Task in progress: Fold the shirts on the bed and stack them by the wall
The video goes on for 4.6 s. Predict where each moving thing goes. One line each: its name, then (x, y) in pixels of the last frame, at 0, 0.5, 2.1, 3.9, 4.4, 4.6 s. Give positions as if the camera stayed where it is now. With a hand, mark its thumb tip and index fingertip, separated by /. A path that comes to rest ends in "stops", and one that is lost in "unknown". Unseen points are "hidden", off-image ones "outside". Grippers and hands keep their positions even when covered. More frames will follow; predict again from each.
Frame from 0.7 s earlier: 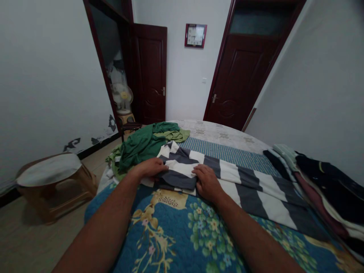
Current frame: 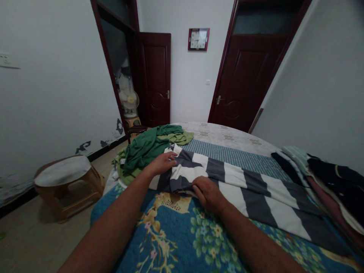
gray and white striped shirt: (225, 184) (226, 183) (221, 184) (211, 178) stops
left hand: (178, 163)/(179, 159) (176, 156)/(175, 150) (175, 158)/(176, 155) (203, 180)/(208, 176) (202, 179)/(204, 168) (202, 179)/(203, 168)
right hand: (194, 187)/(192, 190) (192, 192)/(192, 195) (208, 165)/(207, 156) (275, 176)/(275, 176) (280, 172)/(277, 168) (253, 170)/(254, 163)

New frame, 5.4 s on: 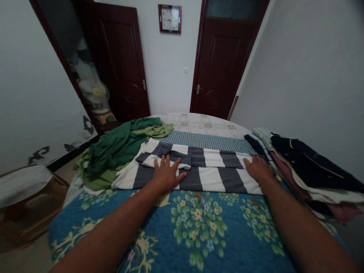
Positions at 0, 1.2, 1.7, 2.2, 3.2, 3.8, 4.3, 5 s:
left hand: (185, 174)/(179, 159) (176, 169)/(176, 159) (170, 168)/(176, 160) (166, 162)/(168, 156) (150, 157)/(148, 154) (143, 158)/(146, 154) (173, 162)/(173, 154) (172, 153)/(172, 145)
right hand: (245, 159)/(252, 158) (187, 164)/(187, 167) (195, 166)/(192, 161) (193, 172)/(189, 169) (190, 167)/(190, 163) (190, 167)/(190, 163) (190, 166)/(190, 163) (182, 172)/(179, 160)

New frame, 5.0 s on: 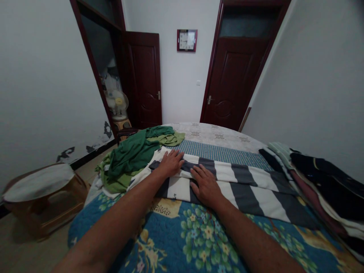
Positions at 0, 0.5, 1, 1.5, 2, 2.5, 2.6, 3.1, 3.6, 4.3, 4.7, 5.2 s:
gray and white striped shirt: (212, 178) (209, 178) (208, 178) (203, 180) (200, 178) (201, 178) stops
left hand: (183, 162)/(184, 154) (178, 158)/(171, 151) (178, 158)/(171, 151) (178, 157)/(170, 151) (176, 156)/(169, 151) (176, 155)/(171, 147) (179, 158)/(176, 148) (195, 176)/(192, 163) (195, 174)/(192, 162) (184, 169)/(174, 159) (171, 165)/(168, 157) (176, 167)/(175, 162)
right hand: (193, 182)/(191, 170) (196, 176)/(195, 167) (178, 163)/(183, 156) (198, 164)/(206, 159) (234, 168)/(242, 163) (260, 171)/(269, 170) (260, 171)/(269, 170) (249, 170)/(254, 161) (223, 181)/(227, 170) (269, 184)/(281, 186) (278, 185)/(287, 191) (285, 180)/(288, 177)

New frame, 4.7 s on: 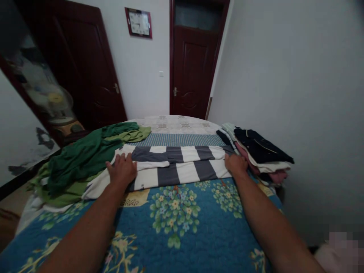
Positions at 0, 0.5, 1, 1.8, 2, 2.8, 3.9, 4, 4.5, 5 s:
gray and white striped shirt: (171, 165) (171, 165) (171, 165) (157, 166) stops
left hand: (137, 161)/(132, 155) (142, 162)/(142, 157) (142, 162)/(142, 158) (141, 162)/(142, 158) (141, 163)/(143, 158) (175, 170)/(182, 160) (189, 183)/(191, 176) stops
right hand: (227, 156)/(233, 159) (231, 151)/(233, 149) (230, 148)/(236, 141) (193, 154)/(191, 150) (188, 159)/(186, 156) (190, 158)/(189, 151) (193, 153)/(198, 148) (192, 152)/(199, 148) (195, 152)/(200, 148) (203, 173)/(207, 163)

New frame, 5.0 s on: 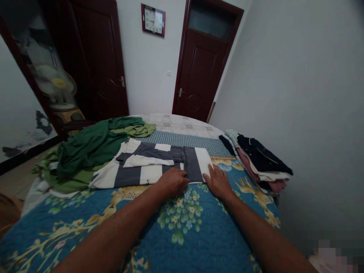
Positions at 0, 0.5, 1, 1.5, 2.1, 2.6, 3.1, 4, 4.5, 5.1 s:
gray and white striped shirt: (159, 164) (162, 164) (159, 163) (142, 163) (145, 164) (143, 163) (144, 163) (143, 164) (146, 166) (181, 168)
right hand: (205, 175)/(209, 166) (210, 160)/(210, 164) (202, 152)/(203, 152) (158, 152)/(160, 153) (169, 150)/(168, 145) (164, 157)/(168, 150) (171, 146)/(174, 148) (176, 172)/(182, 161) (175, 157)/(178, 159) (203, 160)/(205, 161)

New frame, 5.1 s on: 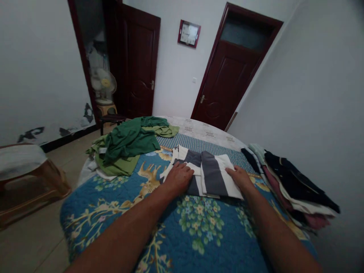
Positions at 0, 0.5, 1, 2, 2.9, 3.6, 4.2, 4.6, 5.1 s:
gray and white striped shirt: (202, 173) (202, 172) (200, 171) (204, 173) (198, 171) (183, 168) (185, 168) stops
left hand: (188, 178)/(193, 174) (219, 168)/(219, 162) (210, 156)/(205, 153) (199, 183)/(199, 186) (178, 156)/(180, 159) (173, 164)/(173, 152) (183, 173)/(182, 160) stops
right hand: (226, 170)/(227, 171) (212, 177)/(213, 166) (209, 178)/(212, 167) (233, 173)/(232, 172) (213, 154)/(215, 153) (190, 164)/(190, 156) (185, 163)/(188, 156) (184, 149)/(189, 153) (187, 163)/(192, 154)

